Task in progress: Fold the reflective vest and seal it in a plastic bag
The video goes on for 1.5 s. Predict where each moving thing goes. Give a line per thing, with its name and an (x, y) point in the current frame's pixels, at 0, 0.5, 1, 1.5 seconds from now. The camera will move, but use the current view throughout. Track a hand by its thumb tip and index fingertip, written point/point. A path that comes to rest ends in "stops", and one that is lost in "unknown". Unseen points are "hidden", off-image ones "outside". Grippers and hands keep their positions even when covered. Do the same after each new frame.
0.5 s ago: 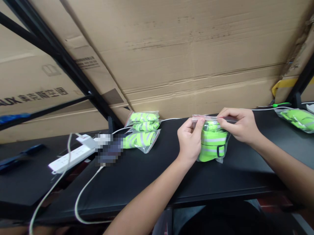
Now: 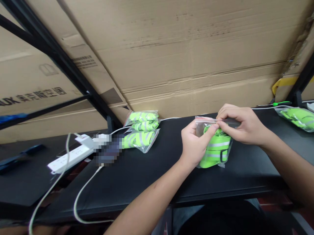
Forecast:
neon green reflective vest in a clear plastic bag: (215, 144) (216, 144) (225, 151) (210, 132)
left hand: (216, 123)/(214, 122) (215, 122)/(217, 125) (211, 121)/(219, 124) (194, 118)/(198, 119)
right hand: (218, 125)/(220, 127) (217, 127)/(220, 129) (219, 126)/(236, 127) (203, 137)/(203, 116)

